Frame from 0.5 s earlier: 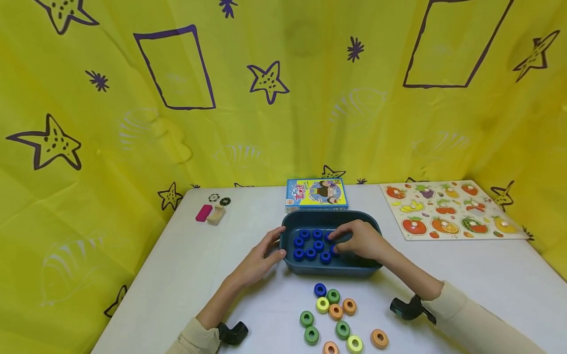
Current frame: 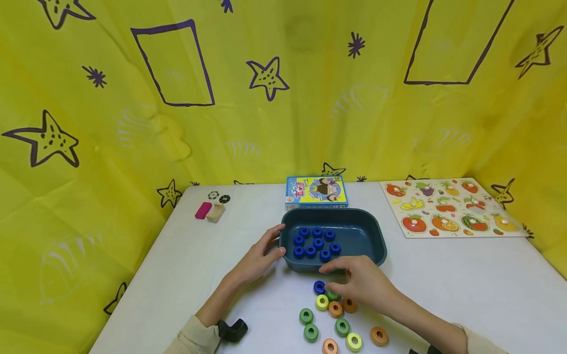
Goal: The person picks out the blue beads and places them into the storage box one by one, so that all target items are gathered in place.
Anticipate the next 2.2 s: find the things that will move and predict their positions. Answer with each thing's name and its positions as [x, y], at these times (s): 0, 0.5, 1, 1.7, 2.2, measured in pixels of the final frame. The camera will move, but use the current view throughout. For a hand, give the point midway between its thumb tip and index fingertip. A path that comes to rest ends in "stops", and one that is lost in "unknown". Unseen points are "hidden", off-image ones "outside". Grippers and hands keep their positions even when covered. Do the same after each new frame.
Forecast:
blue ring bead: [319, 287] [319, 287] [319, 290] [324, 266] [339, 257]
right hand: [328, 282] [324, 289] [321, 292] [328, 270] [342, 258]

